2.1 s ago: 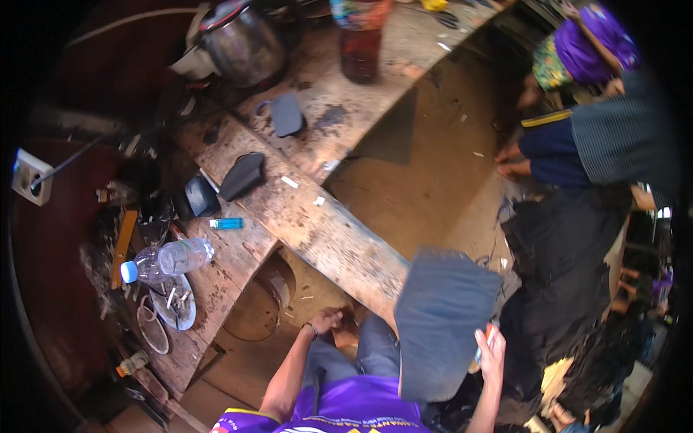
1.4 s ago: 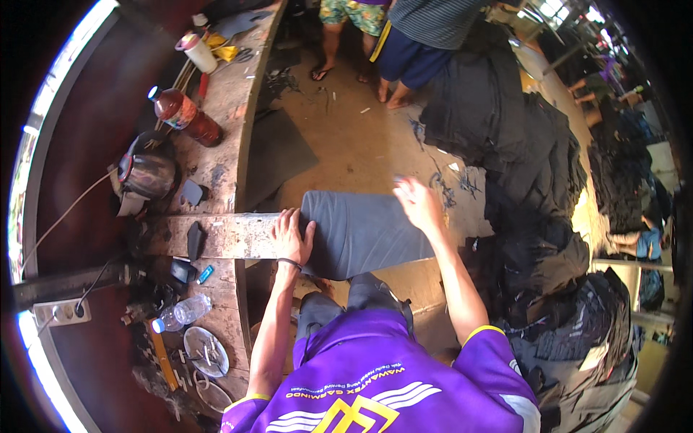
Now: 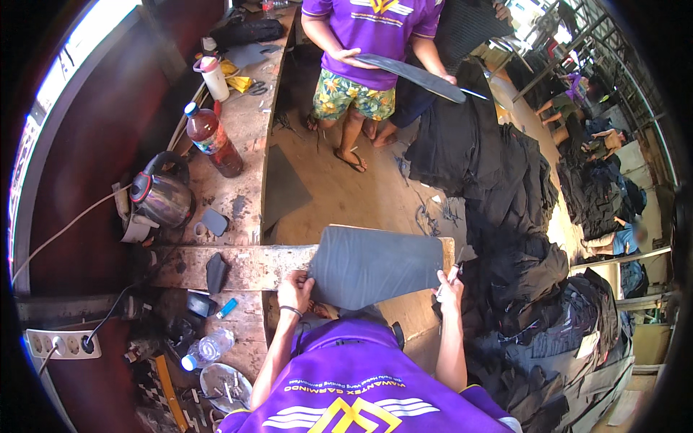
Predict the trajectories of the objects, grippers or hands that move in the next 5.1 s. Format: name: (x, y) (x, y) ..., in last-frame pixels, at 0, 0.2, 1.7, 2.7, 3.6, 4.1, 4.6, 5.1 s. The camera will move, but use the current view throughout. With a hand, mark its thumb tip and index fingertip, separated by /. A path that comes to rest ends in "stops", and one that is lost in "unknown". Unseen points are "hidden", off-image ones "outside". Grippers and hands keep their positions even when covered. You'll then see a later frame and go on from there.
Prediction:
dark grey ridged rubber panel: (375, 265) (353, 271) (349, 231) (329, 261) (338, 255) (342, 261) (342, 239) (319, 236)
screwdriver with orange handle: (456, 267) (434, 278) (455, 255) (461, 242) (450, 245) (449, 248) (445, 241) (418, 212)
left hand: (311, 281)/(303, 275) (289, 289)/(282, 289) (259, 264)/(259, 249) (231, 236)/(234, 242) (237, 227)/(241, 233) (247, 230)/(253, 228) (269, 274)/(268, 260) (278, 287)/(283, 270)
right hand: (440, 270)/(440, 273) (419, 277)/(421, 280) (438, 256)/(442, 250) (446, 255)/(445, 231) (435, 254)/(433, 232) (439, 256)/(433, 238) (427, 248)/(430, 246) (407, 223)/(407, 213)

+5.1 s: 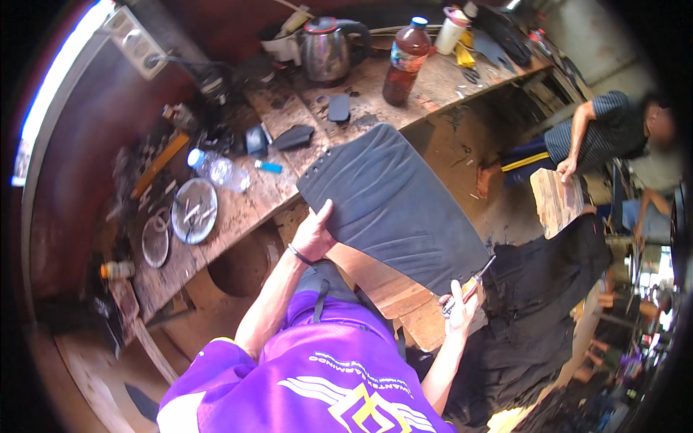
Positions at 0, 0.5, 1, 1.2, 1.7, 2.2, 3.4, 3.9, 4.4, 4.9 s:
dark grey ridged rubber panel: (395, 208) (346, 250) (307, 273) (299, 281) (283, 270) (278, 277) (268, 277) (265, 290) (268, 290) (264, 296)
screwdriver with orange handle: (470, 286) (469, 253) (372, 234) (353, 240) (321, 235) (309, 248) (294, 250) (287, 263) (290, 266) (283, 274)
left hand: (325, 198)/(343, 194) (279, 252)/(289, 239) (270, 301)/(267, 282) (280, 312)/(281, 299) (223, 318)/(220, 312) (171, 350)/(166, 373) (276, 321)/(275, 318) (272, 319)/(272, 316) stops
right hand: (455, 282)/(462, 277) (457, 254)/(451, 250) (364, 256)/(363, 235) (350, 264)/(348, 246) (316, 258)/(319, 241) (304, 267)/(307, 254) (291, 269)/(294, 258) (283, 280)/(291, 270) (287, 285)/(292, 274) (282, 290)/(291, 281)

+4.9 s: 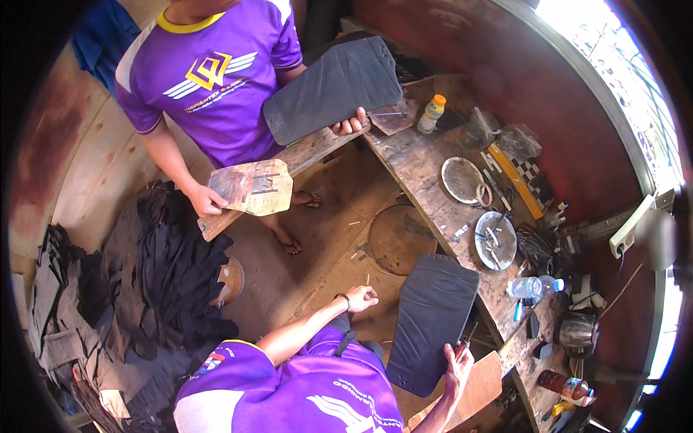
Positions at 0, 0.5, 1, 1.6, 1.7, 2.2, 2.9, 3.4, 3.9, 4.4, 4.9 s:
dark grey ridged rubber panel: (433, 322) (459, 363) (446, 404) (451, 397) (449, 401) (449, 405) (447, 407) (440, 407) stops
screwdriver with orange handle: (462, 347) (471, 407) outside (455, 426) (455, 428) (460, 430) (452, 432) (449, 426) (450, 425) hidden hidden
left hand: (379, 300)/(375, 294) (460, 327)/(465, 316) (444, 386)/(442, 371) (467, 358)/(463, 353) (460, 366)/(454, 360) (460, 364)/(458, 355) (471, 369)/(474, 357) (462, 369)/(464, 359) (397, 242)/(384, 211) (351, 187)/(358, 176) (318, 150)/(320, 157)
right hand: (447, 345)/(453, 351) (457, 400)/(462, 398) (441, 432)/outside (453, 422)/(451, 424) (454, 423)/(452, 427) (460, 428)/(459, 431) (450, 428)/(455, 431) (445, 422)/(448, 424) (446, 422)/(447, 424) (442, 427)/(441, 430) (445, 428)/(446, 431)

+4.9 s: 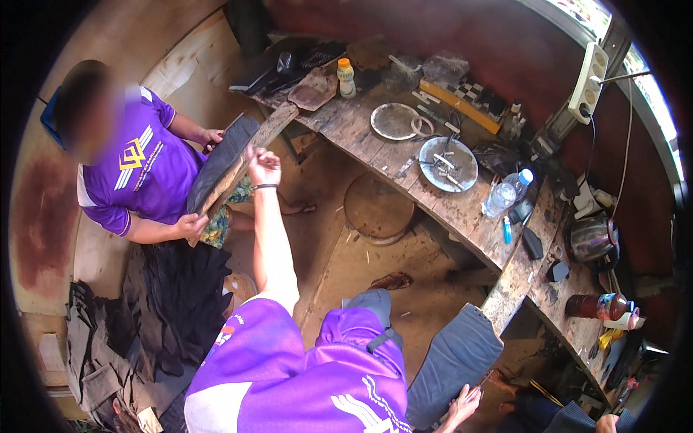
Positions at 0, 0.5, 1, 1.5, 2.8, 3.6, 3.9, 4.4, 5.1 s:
dark grey ridged rubber panel: (455, 365) (452, 364) (456, 361) (454, 360) (451, 365) (446, 364) (448, 361) (453, 362) (436, 367)
screwdriver with orange handle: hidden hidden hidden hidden hidden (464, 393) (464, 393) (466, 392) (380, 417)
left hand: (252, 147)/(255, 151) (366, 232)/(364, 224) (193, 132)/(167, 121) (181, 124)/(163, 115) (277, 172)/(269, 160) (466, 315)/(467, 308) (465, 314)/(468, 309) (467, 312)/(458, 310) (469, 307)/(463, 299)
right hand: (469, 386)/(472, 390) (466, 386)/(475, 388) (464, 385)/(468, 389) (468, 386)/(468, 389) (468, 386)/(476, 386) (456, 391)/(459, 397) (457, 389)/(459, 396) (461, 387)/(458, 397) (388, 408)/(380, 408)

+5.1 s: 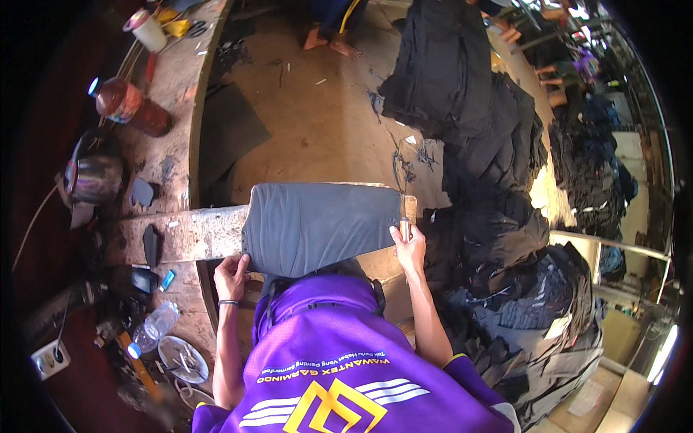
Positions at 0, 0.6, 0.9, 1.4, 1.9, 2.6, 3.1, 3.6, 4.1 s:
dark grey ridged rubber panel: (319, 226) (317, 223) (318, 220) (318, 222) (318, 221) (324, 220) (330, 221) stops
screwdriver with orange handle: (405, 226) (401, 222) (406, 216) (378, 194) (346, 171) (336, 178) (341, 176) (402, 184) (401, 184)
left hand: (246, 256)/(245, 261) (256, 202)/(243, 199) (259, 199)/(248, 200) (255, 200)/(248, 205) (270, 256)/(276, 260) (261, 257)/(266, 264) stops
right hand: (391, 229)/(397, 233) (389, 224)/(395, 228) (394, 219)/(399, 227) (396, 202)/(405, 207) (338, 185)/(345, 176) (335, 184)/(336, 180) (341, 185)/(346, 186) (396, 195)/(396, 192) (394, 195)/(393, 193)

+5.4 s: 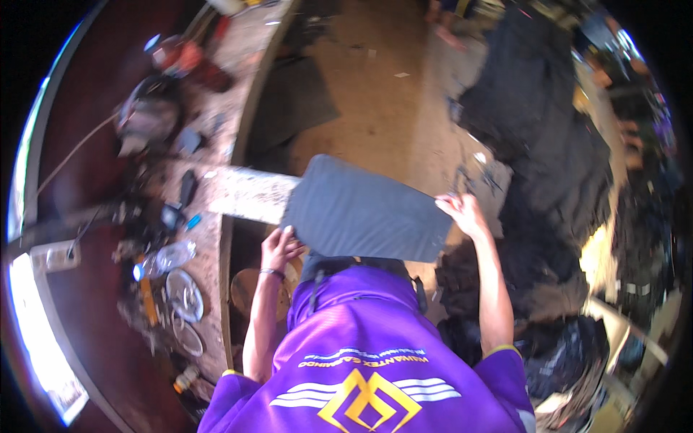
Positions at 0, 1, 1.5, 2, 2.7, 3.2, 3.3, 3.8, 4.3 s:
dark grey ridged rubber panel: (365, 213) (374, 207) stops
screwdriver with orange handle: (453, 197) (458, 198) (463, 201) (459, 196) (404, 192) (396, 213) (394, 213) (340, 216) (313, 234)
left hand: (289, 229)/(291, 234) (295, 226)/(301, 230) (296, 228)/(297, 234) (297, 228)/(303, 235) (208, 159)/(207, 160) (204, 158)/(200, 162) (203, 157)/(200, 159) (203, 183)/(210, 184) (287, 234)/(296, 209)
right hand: (439, 201)/(454, 212) (443, 200)/(445, 198) (444, 200)/(446, 198) (451, 200)/(453, 195) (384, 193)/(387, 187) (377, 214)/(382, 209) (375, 215)/(380, 211) (321, 217)/(325, 210) (290, 243)/(290, 237)

